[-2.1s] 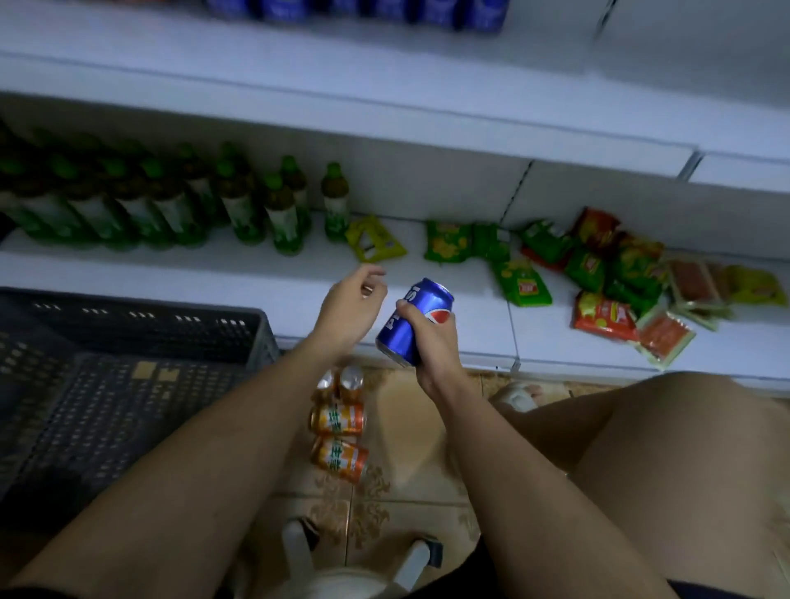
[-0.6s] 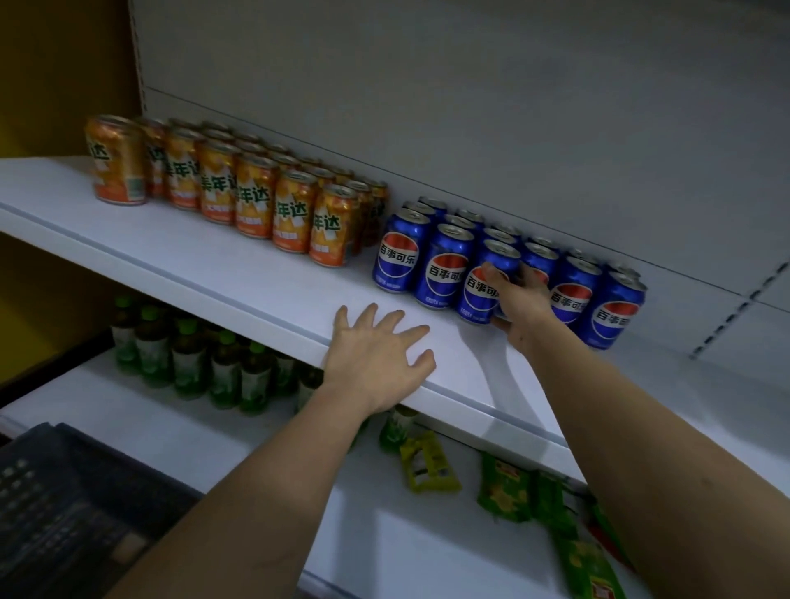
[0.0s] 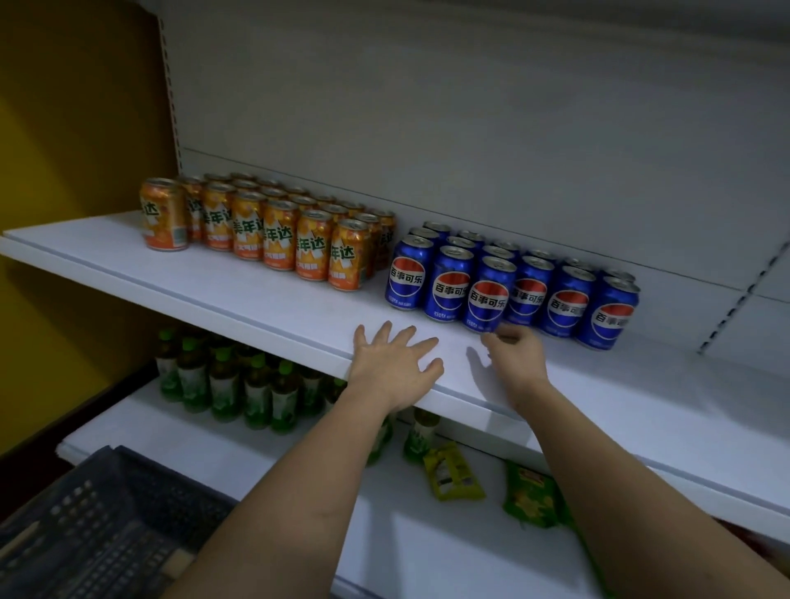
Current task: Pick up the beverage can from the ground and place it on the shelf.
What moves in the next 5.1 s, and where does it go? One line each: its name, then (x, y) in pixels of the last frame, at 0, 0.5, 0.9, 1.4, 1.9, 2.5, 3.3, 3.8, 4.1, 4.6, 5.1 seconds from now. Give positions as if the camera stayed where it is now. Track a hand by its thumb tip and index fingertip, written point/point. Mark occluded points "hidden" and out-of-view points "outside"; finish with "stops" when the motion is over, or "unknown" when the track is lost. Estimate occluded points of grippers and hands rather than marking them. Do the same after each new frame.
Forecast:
orange Mirinda can: outside outside outside outside outside outside (335, 517) (235, 311) (219, 252) (179, 213) (170, 218)
left hand: (438, 356)/(435, 331) (427, 368)/(424, 368) (373, 442)/(386, 454) outside outside outside (320, 419)/(332, 422) (209, 289)/(219, 283) (197, 283)/(214, 280) (199, 284)/(211, 287) (197, 285)/(207, 288)
right hand: (481, 336)/(493, 333) (465, 355)/(465, 360) (382, 489)/(399, 476) outside outside outside (318, 501)/(366, 480) (245, 277)/(274, 299) (223, 220)/(265, 241) (171, 193)/(215, 201) (166, 220)/(210, 227)

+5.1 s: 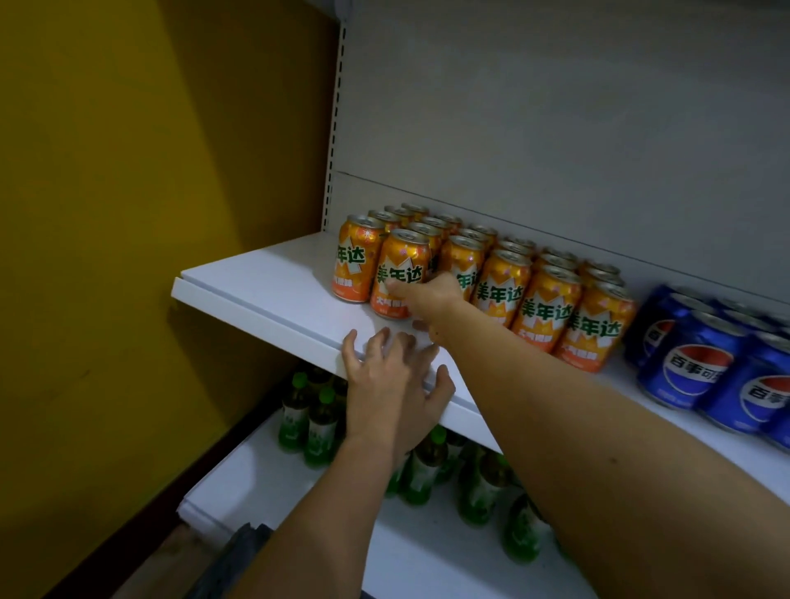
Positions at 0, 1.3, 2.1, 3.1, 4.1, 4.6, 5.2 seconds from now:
orange Mirinda can: outside outside outside outside (783, 577) (577, 354) (444, 291)
left hand: (437, 367)/(424, 362) outside outside outside (551, 433)/(530, 398) (523, 430)/(492, 384) (509, 432)/(474, 408)
right hand: (384, 273)/(414, 278) outside outside outside outside/(729, 516) (574, 322)/(587, 321) (428, 260)/(466, 266)

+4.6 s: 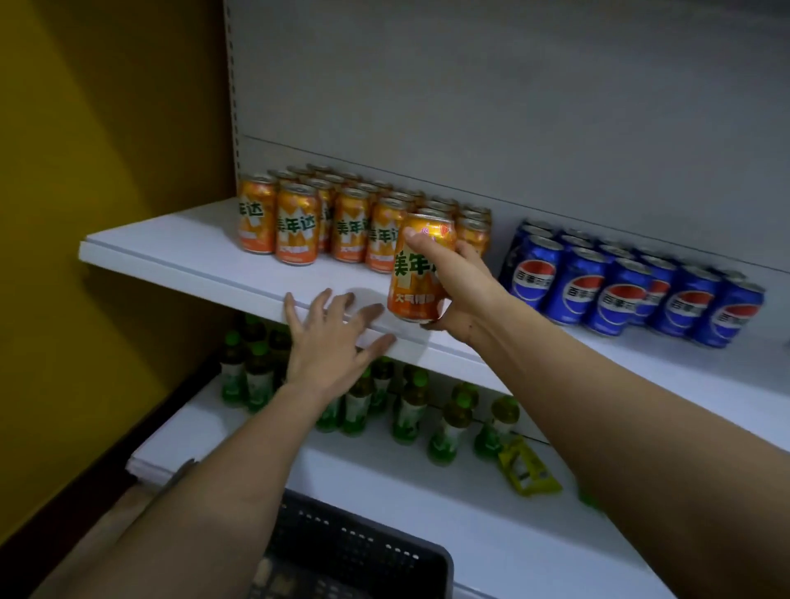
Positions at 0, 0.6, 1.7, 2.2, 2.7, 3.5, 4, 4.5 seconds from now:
orange Mirinda can: (420, 267) (333, 234) stops
orange Mirinda can: outside outside outside outside outside outside outside (581, 453)
left hand: (392, 332)/(377, 306) (382, 335)/(366, 327) (427, 328)/(417, 342) (510, 517)/(514, 544) outside outside (517, 568)/(514, 578) (490, 348)/(488, 345)
right hand: (405, 238)/(434, 244) (316, 208)/(357, 214) (470, 356)/(467, 360) (518, 533)/(520, 538) outside outside outside/(585, 582) (599, 408)/(592, 403)

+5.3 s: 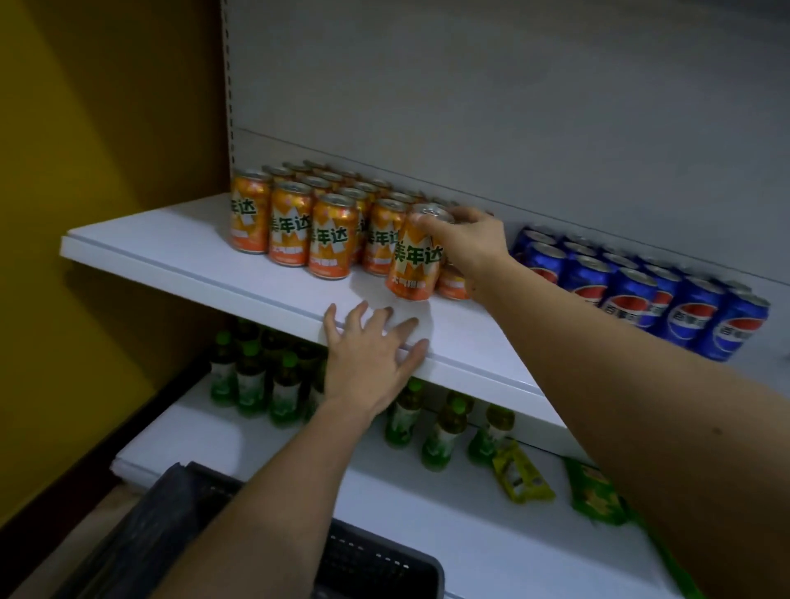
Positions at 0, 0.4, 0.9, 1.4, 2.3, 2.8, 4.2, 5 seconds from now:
orange Mirinda can: (418, 252) (379, 250) stops
orange Mirinda can: outside outside outside outside outside outside outside (549, 379)
left hand: (421, 339)/(411, 324) (420, 337)/(409, 321) (423, 336)/(408, 320) (465, 343)/(453, 354) (509, 561)/(498, 571) outside (508, 496)/(504, 495) (458, 355)/(434, 322)
right hand: (413, 214)/(446, 208) (371, 219)/(392, 217) (392, 282)/(396, 288) (502, 358)/(497, 364) (534, 562)/(533, 564) outside outside/(575, 580) (551, 319)/(538, 337)

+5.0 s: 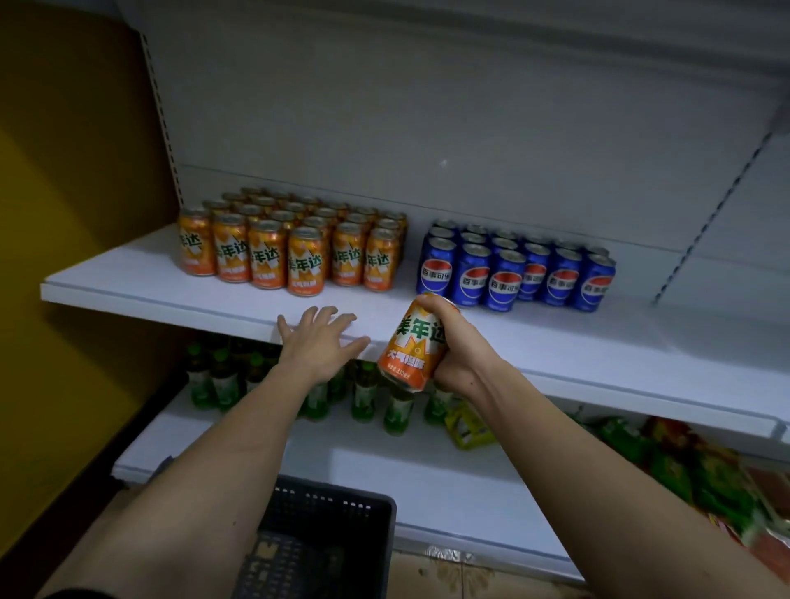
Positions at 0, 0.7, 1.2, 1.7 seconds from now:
orange Mirinda can: (416, 343) (349, 270) (337, 269) (341, 269)
left hand: (367, 336)/(353, 314) (365, 344)/(355, 310) (366, 344)/(354, 311) (350, 348)/(347, 314)
right hand: (408, 303)/(412, 316) (334, 254)/(365, 241) (322, 268)/(352, 248) (332, 288)/(357, 273)

